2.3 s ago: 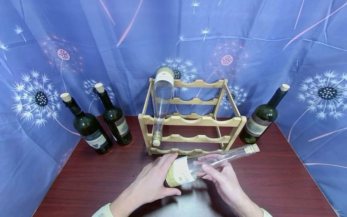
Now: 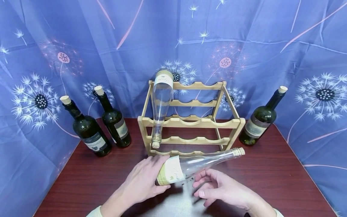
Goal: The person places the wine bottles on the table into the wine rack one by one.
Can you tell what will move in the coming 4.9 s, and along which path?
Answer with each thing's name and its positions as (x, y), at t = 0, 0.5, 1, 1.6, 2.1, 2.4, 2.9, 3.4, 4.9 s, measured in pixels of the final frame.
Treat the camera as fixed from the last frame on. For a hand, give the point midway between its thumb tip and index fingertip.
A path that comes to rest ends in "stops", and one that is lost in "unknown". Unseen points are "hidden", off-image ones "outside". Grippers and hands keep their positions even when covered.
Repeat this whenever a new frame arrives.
clear glass wine bottle with white and green label: (188, 167) (186, 168) (186, 169) (187, 174) (188, 180) (190, 183) (191, 184) (189, 183) (204, 179)
left hand: (171, 172) (170, 173) (170, 173) (170, 177) (171, 182) (173, 184) (173, 185) (170, 184) (167, 179)
right hand: (200, 185) (208, 182) (211, 173) (206, 175) (204, 180) (203, 184) (203, 185) (208, 184) (227, 178)

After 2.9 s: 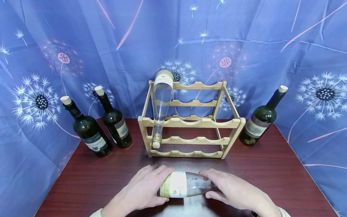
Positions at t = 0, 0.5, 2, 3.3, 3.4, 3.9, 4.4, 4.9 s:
clear glass wine bottle with white and green label: (191, 184) (189, 183) (205, 179) (223, 170) (224, 168) (226, 160) (223, 151) (215, 141)
left hand: (173, 185) (170, 184) (167, 179) (157, 171) (157, 171) (152, 167) (148, 163) (146, 161)
right hand: (204, 185) (208, 184) (227, 178) (248, 172) (249, 171) (253, 166) (251, 162) (242, 160)

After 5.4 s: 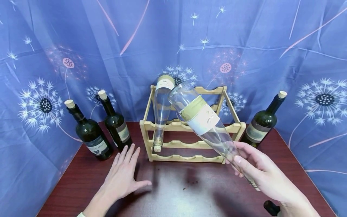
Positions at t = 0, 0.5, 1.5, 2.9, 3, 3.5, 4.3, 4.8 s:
clear glass wine bottle with white and green label: (209, 127) (206, 117) (199, 108) (190, 107) stops
right hand: (233, 153) (226, 143) (208, 133) (195, 121) stops

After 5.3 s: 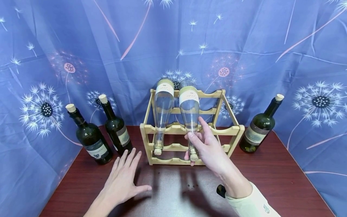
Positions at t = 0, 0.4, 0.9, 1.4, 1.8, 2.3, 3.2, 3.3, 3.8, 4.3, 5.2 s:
right hand: (196, 124) (195, 125) (196, 125) (197, 129) (203, 132) (212, 137) (235, 139) (238, 139) (253, 132) (269, 127) (270, 120)

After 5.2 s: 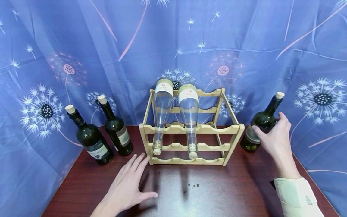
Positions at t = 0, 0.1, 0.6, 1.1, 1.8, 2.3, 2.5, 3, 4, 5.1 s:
dark green wine bottle with grey and cream label: (260, 126) (260, 126) (260, 126) (259, 126) (260, 127) (262, 131) (263, 133) (265, 139) (266, 153) (253, 159)
left hand: (154, 175) (155, 175) (158, 176) (160, 178) (163, 181) stops
right hand: (271, 118) (270, 118) (269, 117) (266, 116) (266, 119) (269, 123) (270, 124) (274, 129) (273, 146) (259, 151)

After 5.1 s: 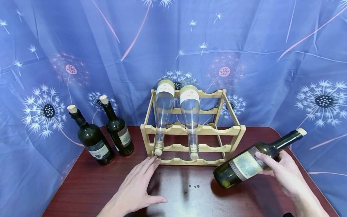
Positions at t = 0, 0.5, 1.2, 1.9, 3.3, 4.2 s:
dark green wine bottle with grey and cream label: (254, 160) (248, 164) (235, 171) (221, 175) (200, 174) (195, 171)
right hand: (260, 152) (255, 156) (242, 163) (228, 167) (208, 167) (211, 183)

